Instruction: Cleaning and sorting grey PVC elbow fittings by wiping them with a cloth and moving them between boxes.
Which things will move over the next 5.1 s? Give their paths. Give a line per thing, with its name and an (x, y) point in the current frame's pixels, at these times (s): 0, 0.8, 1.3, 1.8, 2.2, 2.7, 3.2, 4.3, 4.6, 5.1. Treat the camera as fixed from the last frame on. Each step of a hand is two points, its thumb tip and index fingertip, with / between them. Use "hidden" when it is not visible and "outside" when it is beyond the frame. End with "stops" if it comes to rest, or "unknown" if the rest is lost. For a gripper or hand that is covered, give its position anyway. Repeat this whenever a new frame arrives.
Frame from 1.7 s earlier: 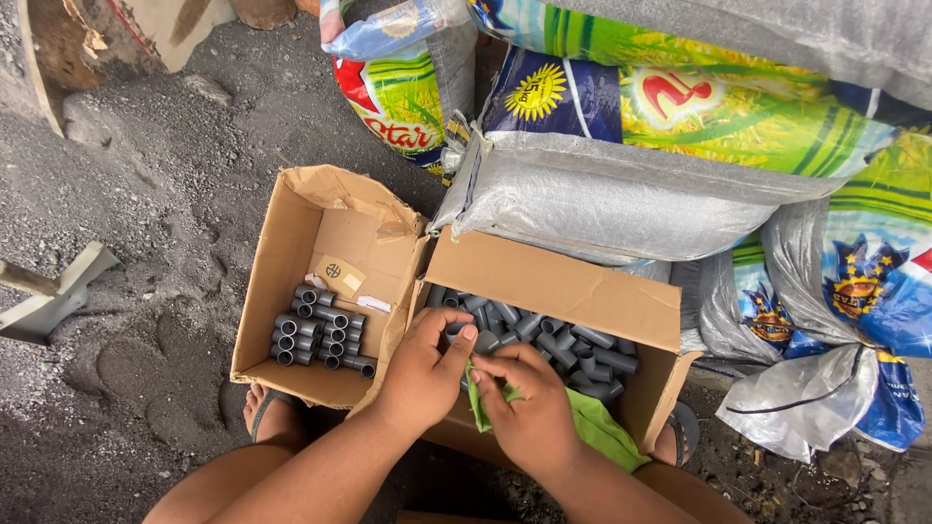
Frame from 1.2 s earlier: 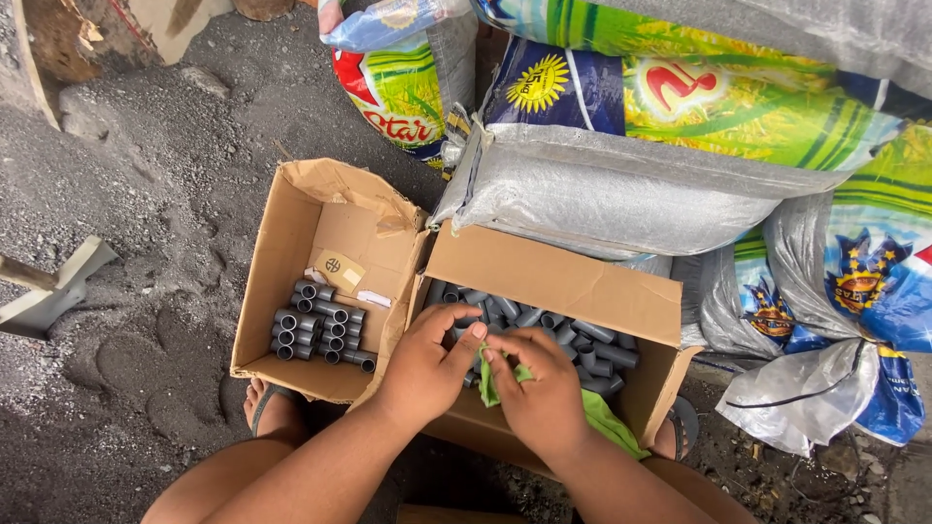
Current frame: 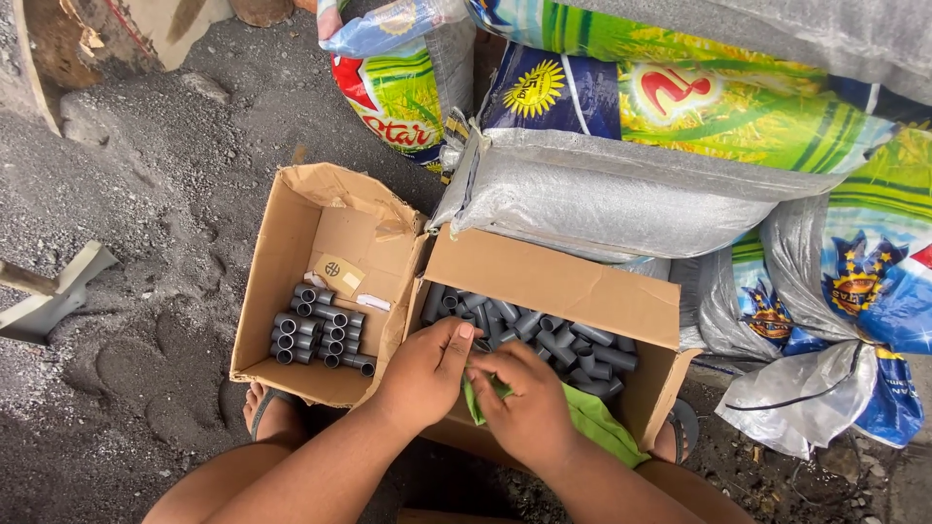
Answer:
grey PVC pipe fitting: (473, 346) (472, 349) (465, 369) (467, 345) (464, 337) (464, 339) (471, 351) (477, 344) (475, 343) (482, 333)
left hand: (464, 326)/(478, 335) (471, 330)/(465, 360) (466, 324)/(463, 353) (475, 331)/(476, 321) (479, 336)/(475, 318) (479, 340)/(475, 314) (473, 331)/(467, 312) (467, 322)/(465, 352) (478, 333)/(460, 366) (473, 329)/(478, 326)
right hand: (471, 374)/(465, 364) (469, 380)/(466, 379) (479, 362)/(475, 347) (472, 373)/(471, 371) (484, 364)/(482, 362) (489, 354)/(484, 350) (494, 350)/(492, 343) (492, 357)/(490, 344) (488, 367)/(485, 354) (476, 374)/(478, 361)

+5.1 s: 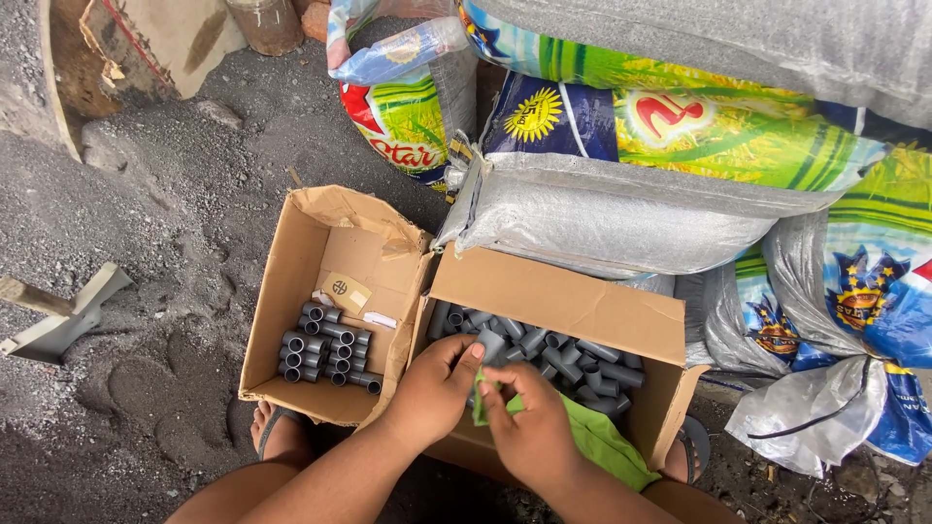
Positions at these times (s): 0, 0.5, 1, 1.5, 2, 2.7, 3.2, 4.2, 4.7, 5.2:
left hand: (478, 346)/(484, 342) (481, 354)/(481, 354) (485, 355)/(482, 347) (483, 353)/(483, 347) (481, 358)/(470, 331) (473, 352)/(463, 325) (472, 348)/(460, 324) (477, 353)/(472, 320) (487, 350)/(459, 368) (473, 359)/(487, 352)
right hand: (481, 390)/(483, 377) (484, 390)/(485, 383) (490, 378)/(488, 381) (495, 369)/(497, 362) (489, 375)/(488, 363) (499, 367)/(499, 360) (502, 375)/(499, 362) (505, 365)/(500, 355) (495, 372)/(490, 362) (494, 379)/(497, 366)

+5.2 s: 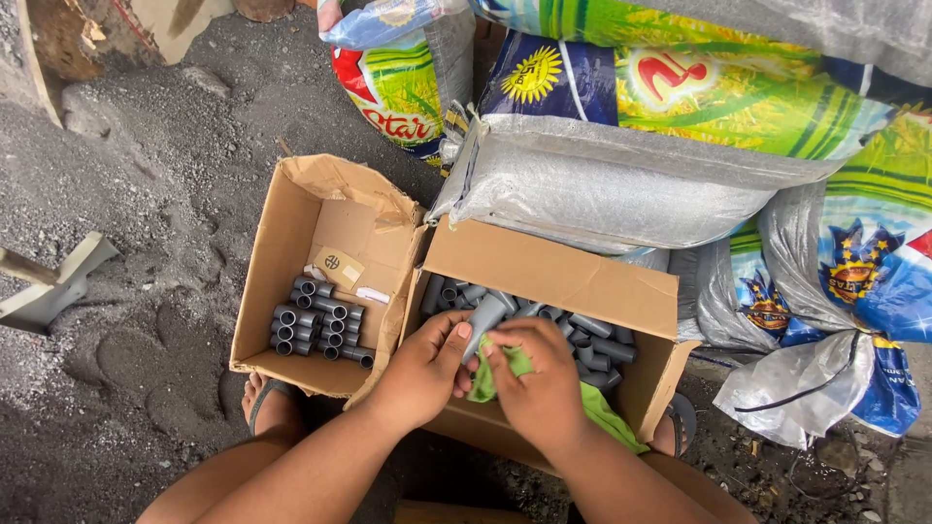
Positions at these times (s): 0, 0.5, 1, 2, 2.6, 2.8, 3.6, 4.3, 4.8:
green cloth: (591, 406) (594, 406) (596, 400) (602, 388) (606, 387) (605, 387) stops
left hand: (466, 330)/(481, 324) (474, 337)/(495, 341) (467, 313)/(492, 318) (475, 317)/(487, 320) (481, 326)/(483, 311) (482, 328)/(483, 311) (485, 339)/(478, 324) (490, 345)/(480, 328) (490, 342)/(480, 312)
right hand: (488, 349)/(491, 337) (498, 348)/(500, 334) (493, 350)/(492, 340) (511, 318)/(506, 308) (506, 321)/(512, 301) (506, 320)/(506, 302) (507, 317)/(502, 316) (510, 312)/(501, 315) (506, 317)/(507, 310)

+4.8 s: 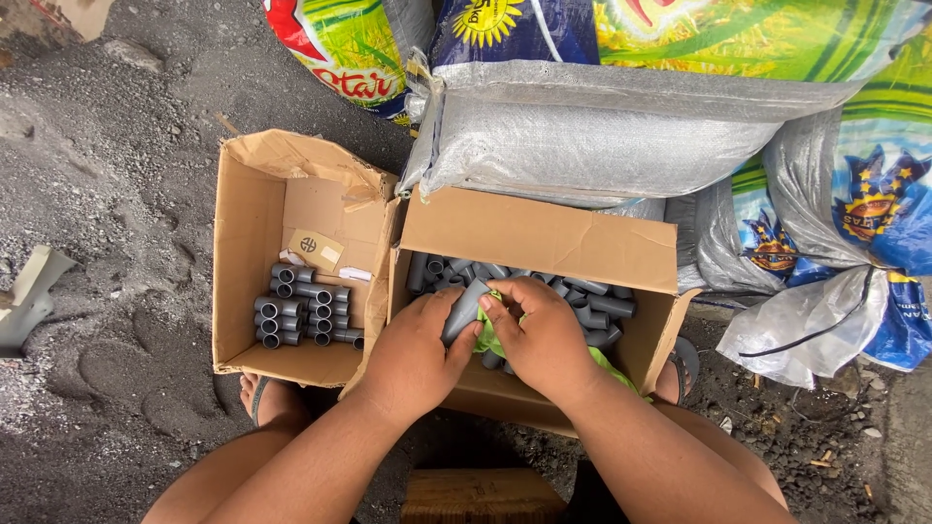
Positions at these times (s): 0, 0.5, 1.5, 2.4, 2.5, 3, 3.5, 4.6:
grey PVC pipe fitting: (465, 310) (462, 309) (463, 317) (496, 343) (507, 346) (536, 364) (525, 326) (498, 343)
green cloth: (593, 360) (593, 363) (595, 364) (529, 394) (524, 400) (624, 393) (597, 379) (580, 369)
left hand: (474, 324)/(461, 291) (470, 317)/(466, 297) (478, 325)/(471, 303) (502, 374)/(504, 356) (502, 376)/(508, 361) (501, 358)/(513, 351) (476, 336)/(478, 324) (464, 334)/(470, 314)
right hand: (489, 295)/(490, 286) (493, 289)/(494, 282) (491, 303)/(490, 285) (497, 357)/(478, 303) (507, 358)/(486, 318) (513, 347)/(520, 339) (502, 337)/(534, 332) (500, 372)/(493, 327)

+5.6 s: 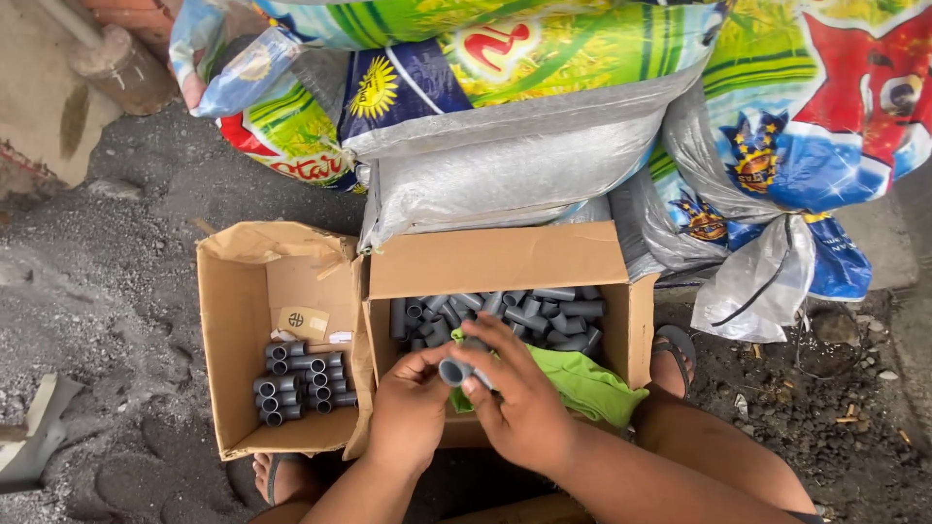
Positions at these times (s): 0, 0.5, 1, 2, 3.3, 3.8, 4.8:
grey PVC pipe fitting: (466, 367) (474, 372) (522, 352) (485, 324) (463, 325) (447, 323) (435, 318)
green cloth: (571, 381) (569, 382) (550, 385) (509, 366) (570, 362) (573, 360) (563, 366)
left hand: (460, 369)/(463, 346) (469, 370)/(479, 353) (510, 377)/(522, 352) (468, 342)/(468, 323) (485, 341)/(469, 316) (454, 342)/(457, 312) (447, 325)/(446, 327)
right hand: (471, 382)/(455, 348) (477, 383)/(469, 350) (521, 369)/(520, 329) (484, 340)/(487, 298) (495, 294)/(469, 288) (473, 322)/(459, 312) (463, 341)/(451, 308)

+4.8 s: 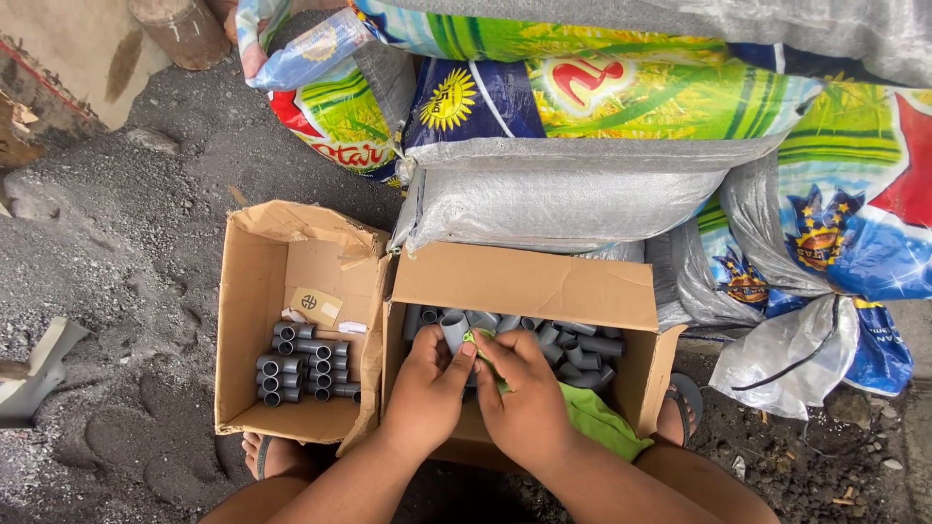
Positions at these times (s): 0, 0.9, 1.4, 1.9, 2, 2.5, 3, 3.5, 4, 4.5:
grey PVC pipe fitting: (457, 335) (458, 333) (464, 366) (463, 443) (468, 458) (486, 455) (477, 444) (466, 422) (454, 439) (451, 442)
green cloth: (582, 410) (579, 412) (576, 435) (600, 490) (602, 499) (590, 511) (598, 483) (574, 479) (582, 481) (580, 468)
left hand: (468, 345)/(466, 346) (455, 334)/(461, 345) (448, 350)/(463, 353) (455, 403)/(474, 408) (460, 419)/(468, 409) (448, 438)/(472, 440) (455, 406)/(473, 417) (445, 399)/(455, 396) stops
right hand: (483, 364)/(477, 329) (467, 374)/(466, 369) (453, 407)/(445, 389) (479, 444)/(475, 408) (485, 467)/(474, 435) (478, 509)/(469, 483) (504, 436)/(499, 412) (463, 468)/(447, 448) (472, 454)/(458, 426) (475, 442)/(468, 409)

